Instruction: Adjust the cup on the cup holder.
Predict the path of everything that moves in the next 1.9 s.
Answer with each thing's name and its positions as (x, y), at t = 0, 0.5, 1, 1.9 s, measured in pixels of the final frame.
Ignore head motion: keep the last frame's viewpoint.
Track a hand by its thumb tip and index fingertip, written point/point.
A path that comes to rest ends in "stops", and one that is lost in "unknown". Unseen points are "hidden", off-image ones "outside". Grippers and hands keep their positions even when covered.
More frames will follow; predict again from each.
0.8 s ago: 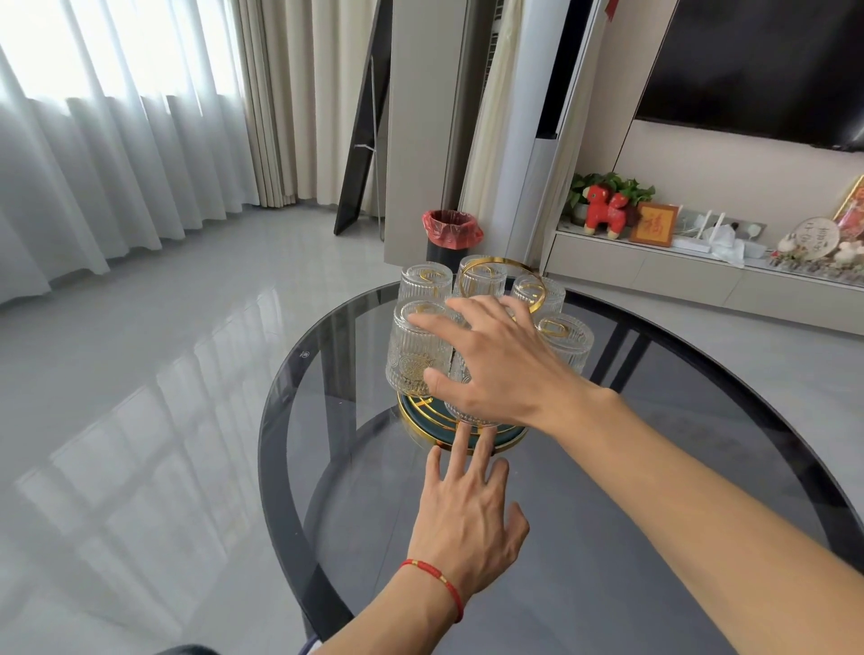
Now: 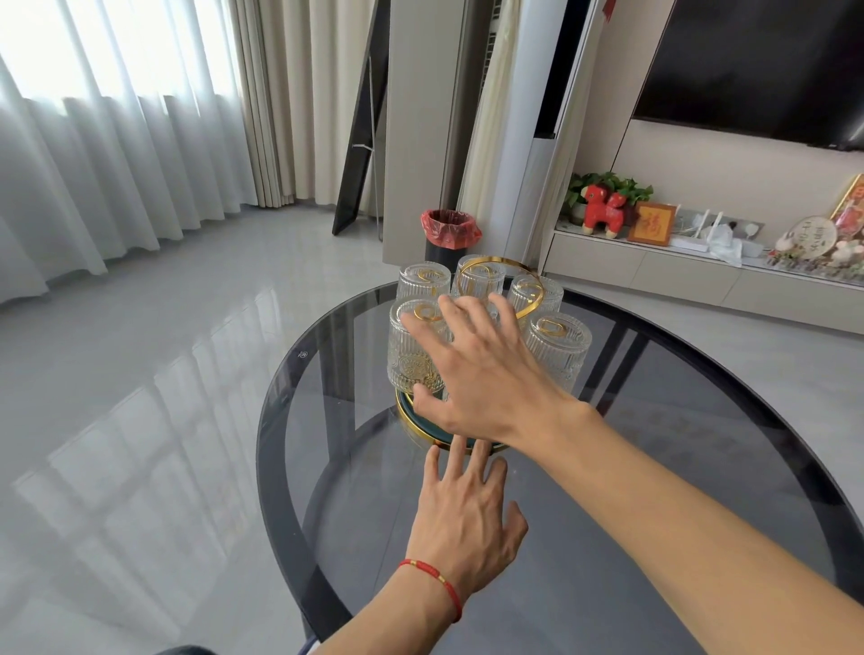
right hand: (416, 382)/(411, 310) (474, 363)/(487, 317) (485, 375)/(482, 334) (502, 386)/(487, 338)

